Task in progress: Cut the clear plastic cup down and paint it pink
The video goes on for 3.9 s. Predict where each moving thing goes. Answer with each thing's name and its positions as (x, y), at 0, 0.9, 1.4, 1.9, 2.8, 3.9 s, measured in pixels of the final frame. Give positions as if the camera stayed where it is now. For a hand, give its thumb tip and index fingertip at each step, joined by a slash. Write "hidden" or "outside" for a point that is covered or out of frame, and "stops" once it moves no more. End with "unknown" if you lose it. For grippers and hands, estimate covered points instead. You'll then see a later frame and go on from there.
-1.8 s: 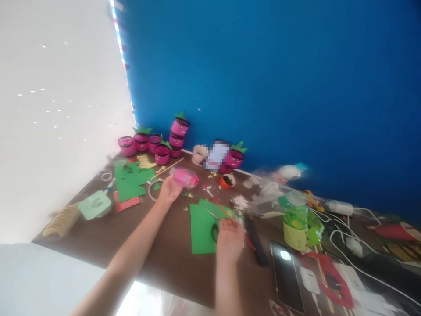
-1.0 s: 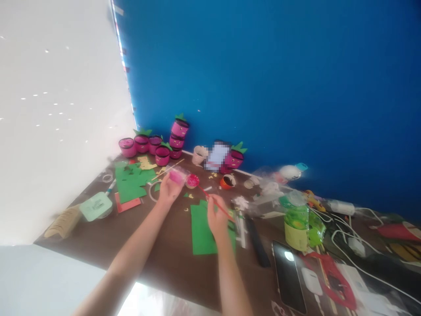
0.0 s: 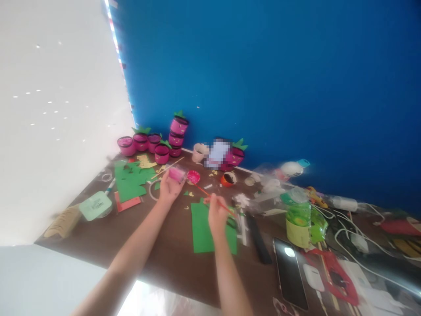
clear plastic cup partly painted pink: (177, 175) (175, 175) (174, 174) (175, 175) (176, 175) (187, 178)
red paintbrush: (215, 200) (215, 204) (214, 205) (225, 206) (223, 204) (214, 201)
left hand: (169, 170)/(175, 167) (168, 170)/(173, 167) (167, 169)/(172, 167) (167, 169)/(173, 167) (168, 170)/(175, 167) (179, 174)/(187, 168)
right hand: (214, 195)/(209, 200) (215, 199)/(211, 197) (213, 202)/(209, 200) (225, 201)/(220, 200) (223, 199)/(218, 199) (227, 202)/(221, 202)

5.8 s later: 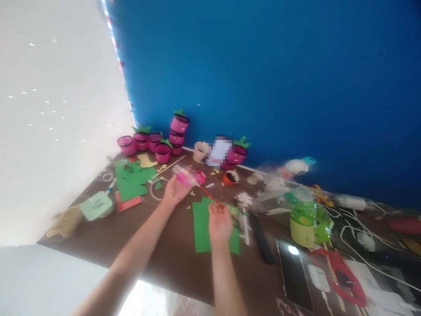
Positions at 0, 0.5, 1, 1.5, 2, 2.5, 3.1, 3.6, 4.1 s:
red paintbrush: (213, 198) (211, 199) (210, 199) (211, 198) (213, 200) (212, 199) (210, 198) (210, 198) (222, 200)
left hand: (178, 173)/(187, 166) (178, 173)/(187, 167) (177, 173)/(186, 166) (178, 173)/(187, 167) (181, 175)/(191, 169) (180, 174)/(190, 168) (180, 174)/(189, 168) (177, 172)/(187, 167) (170, 170)/(181, 163)

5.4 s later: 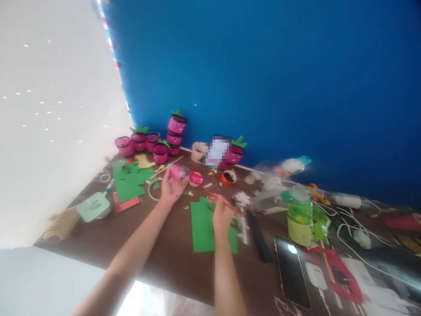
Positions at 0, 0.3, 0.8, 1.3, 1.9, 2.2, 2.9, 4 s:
clear plastic cup partly painted pink: (178, 173) (177, 173) (175, 172) (180, 175) (183, 178) (187, 179) (179, 175) (186, 179)
red paintbrush: (222, 200) (222, 201) (229, 204) (216, 198) (209, 197) stops
left hand: (170, 169)/(181, 166) (169, 169)/(180, 166) (167, 169)/(178, 165) (174, 172)/(181, 165) (174, 173)/(182, 165) (176, 174)/(185, 166) (172, 172)/(180, 164) (177, 175)/(187, 167)
right hand: (221, 196)/(214, 195) (225, 198)/(217, 196) (234, 201)/(224, 200) (228, 200)/(221, 200) (221, 200)/(216, 201) (219, 199)/(214, 200) (223, 201)/(218, 203) (220, 199)/(215, 200)

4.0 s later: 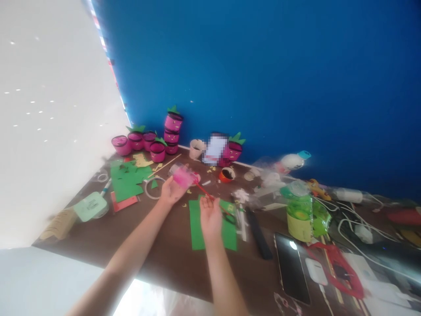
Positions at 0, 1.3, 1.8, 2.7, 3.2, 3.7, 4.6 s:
clear plastic cup partly painted pink: (184, 177) (183, 177) (180, 176) (175, 173) stops
red paintbrush: (207, 195) (206, 194) (206, 194) (223, 200) (224, 206) (213, 213) (220, 204)
left hand: (174, 173)/(184, 165) (173, 173)/(183, 165) (170, 171)/(181, 164) (167, 170)/(174, 162) (166, 167)/(170, 163) (166, 168)/(179, 166) (167, 168)/(180, 167)
right hand: (219, 197)/(213, 198) (216, 197)/(211, 197) (215, 197)/(210, 198) (235, 202)/(226, 199) (222, 203)/(217, 199) (208, 204)/(204, 199) (218, 200)/(212, 199)

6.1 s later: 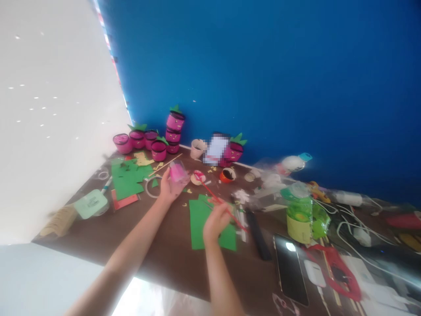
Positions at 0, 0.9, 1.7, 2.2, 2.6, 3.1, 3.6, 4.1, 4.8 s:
clear plastic cup partly painted pink: (178, 173) (177, 170) (187, 176) (188, 177) (178, 172) (185, 176) stops
red paintbrush: (224, 207) (227, 208) (210, 195) (209, 196) (210, 196) (208, 196) stops
left hand: (170, 168)/(183, 167) (166, 167)/(176, 164) (180, 175)/(185, 167) (181, 176)/(186, 168) (173, 171)/(178, 165) (179, 174)/(184, 167) (182, 175)/(187, 169) (179, 173)/(184, 167) (179, 174)/(184, 168)
right hand: (224, 203)/(217, 201) (235, 205)/(225, 206) (224, 199)/(215, 199) (222, 199)/(214, 199) (225, 201)/(218, 202) (223, 199)/(215, 200) stops

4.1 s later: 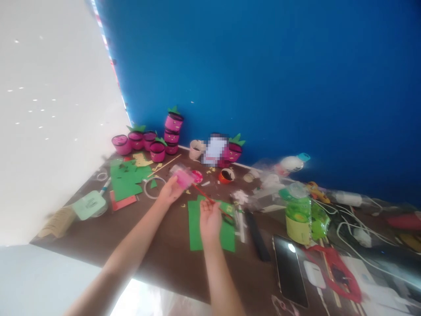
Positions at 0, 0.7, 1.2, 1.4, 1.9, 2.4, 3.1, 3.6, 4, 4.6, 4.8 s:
clear plastic cup partly painted pink: (184, 177) (184, 177) (179, 175) (174, 171) (177, 173) stops
red paintbrush: (206, 196) (205, 195) (206, 195) (218, 197) (225, 204) (221, 206) (222, 203) (226, 205) (224, 206) (223, 213) (223, 212)
small round dish of pink paint: (197, 176) (197, 176) (197, 176) (197, 176) (197, 176) (193, 186) (190, 189) (190, 190) (193, 185) stops
left hand: (178, 174)/(183, 168) (177, 175)/(183, 168) (173, 172)/(179, 166) (165, 169)/(174, 162) (168, 169)/(177, 165) (171, 169)/(181, 166) stops
right hand: (220, 200)/(212, 201) (219, 200)/(212, 200) (220, 200)/(213, 201) (229, 202)/(223, 203) (215, 195)/(213, 195) (212, 200)/(209, 201) (216, 198)/(211, 199) (222, 199)/(215, 200) (222, 200)/(215, 200) (216, 206)/(211, 204) (216, 205)/(211, 203)

